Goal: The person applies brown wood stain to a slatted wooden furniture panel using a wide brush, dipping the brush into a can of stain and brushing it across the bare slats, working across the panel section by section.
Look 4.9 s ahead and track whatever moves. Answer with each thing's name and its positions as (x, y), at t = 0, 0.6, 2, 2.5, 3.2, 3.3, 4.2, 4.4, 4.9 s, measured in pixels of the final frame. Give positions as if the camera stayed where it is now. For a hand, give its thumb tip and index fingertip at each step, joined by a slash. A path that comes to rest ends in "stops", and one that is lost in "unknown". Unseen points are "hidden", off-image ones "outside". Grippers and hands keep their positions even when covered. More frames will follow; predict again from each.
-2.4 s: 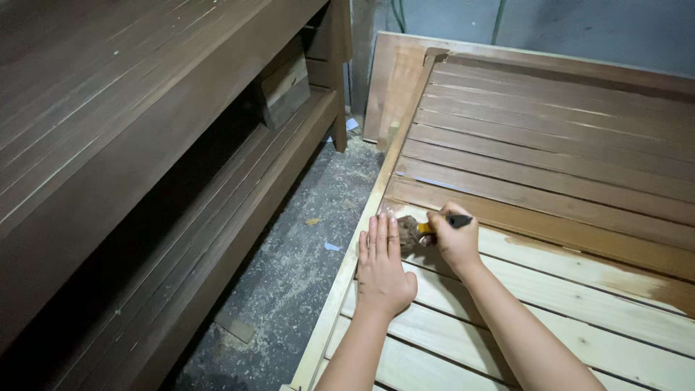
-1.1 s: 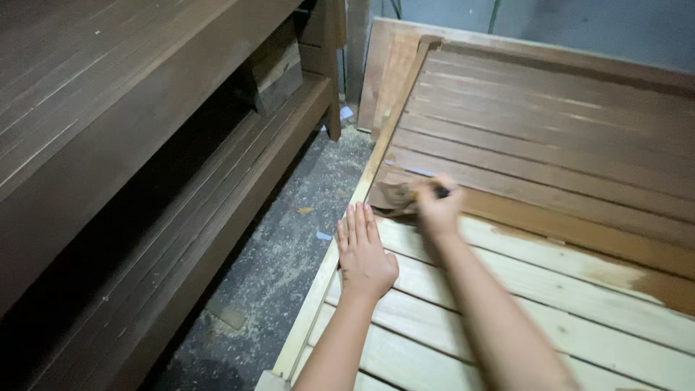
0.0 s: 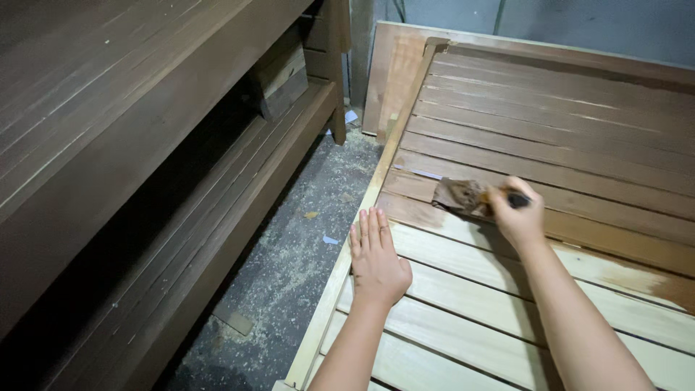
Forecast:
wide paintbrush with yellow and black handle: (480, 198) (509, 210) outside outside outside outside outside outside outside
left hand: (398, 258)/(375, 211) (388, 254)/(366, 209) (423, 267)/(410, 229) (609, 321)/(591, 270) outside outside outside outside outside
right hand: (484, 187)/(493, 194) (522, 208)/(531, 211) outside outside unknown

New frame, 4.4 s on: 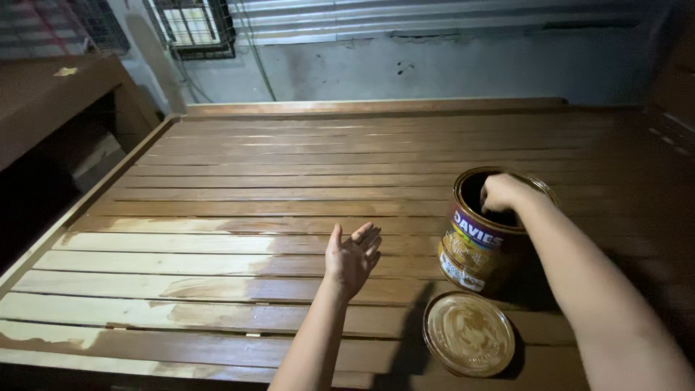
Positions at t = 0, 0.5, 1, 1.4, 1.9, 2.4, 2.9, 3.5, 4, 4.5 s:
wide paintbrush with yellow and black handle: (484, 206) (558, 168) (510, 195) (468, 180) (491, 161) (556, 182) (572, 181) (344, 221) (331, 241) (277, 239)
left hand: (337, 226)/(373, 223) (366, 230)/(374, 224) (389, 237)/(391, 231) (364, 244)/(366, 238) (364, 246)/(366, 240) (363, 249)/(365, 243) (361, 255)/(362, 250) (237, 273)/(239, 265) (200, 283)/(201, 276) (197, 283)/(197, 274)
right hand: (484, 211)/(482, 201) (621, 155)/(623, 160) (521, 173)/(543, 161) (472, 155)/(489, 147) (512, 127)/(521, 130) (618, 164)/(633, 166) (635, 185)/(622, 187) (387, 200)/(377, 209) (344, 228)/(359, 228) (287, 229)/(298, 228)

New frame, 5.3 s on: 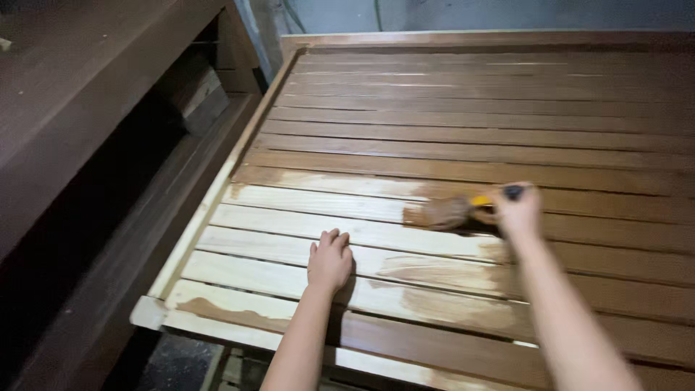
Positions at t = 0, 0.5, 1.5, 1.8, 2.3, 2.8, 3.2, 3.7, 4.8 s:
wide paintbrush with yellow and black handle: (468, 206) (376, 200) (364, 191) (403, 183) (480, 187) (438, 189) (319, 179) (536, 191) (439, 186)
left hand: (346, 249)/(345, 235) (283, 239)/(263, 216) (285, 243)/(263, 214) (280, 242)/(263, 214) (309, 242)/(298, 217) (302, 248)/(288, 222) (297, 247)/(286, 222) (296, 243)/(287, 223) (338, 247)/(332, 228)
right hand: (492, 195)/(508, 190) (391, 185)/(405, 186) (376, 176)/(393, 171) (423, 168)/(434, 173) (504, 179)/(505, 186) (459, 177)/(462, 179) (330, 166)/(339, 174) (540, 160)/(553, 166) (448, 163)/(454, 179)

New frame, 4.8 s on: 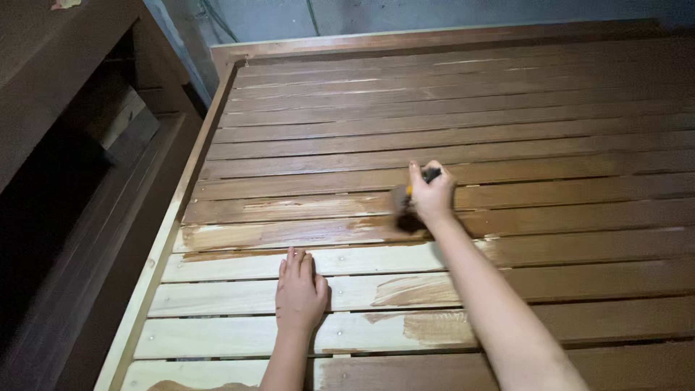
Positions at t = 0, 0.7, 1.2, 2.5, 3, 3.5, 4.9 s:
wide paintbrush with yellow and black handle: (409, 192) (489, 204) (443, 210) (419, 200) (256, 202) (322, 194) (301, 194)
left hand: (316, 274)/(306, 254) (318, 273)/(309, 257) (327, 270)/(318, 254) (257, 279)/(248, 261) (238, 279)/(208, 251) (248, 279)/(210, 249) (243, 282)/(211, 249)
right hand: (415, 168)/(423, 183) (517, 178)/(525, 186) (465, 195)/(477, 202) (417, 183)/(425, 186) (255, 173)/(264, 180) (313, 180)/(324, 176) (318, 182)/(321, 180)

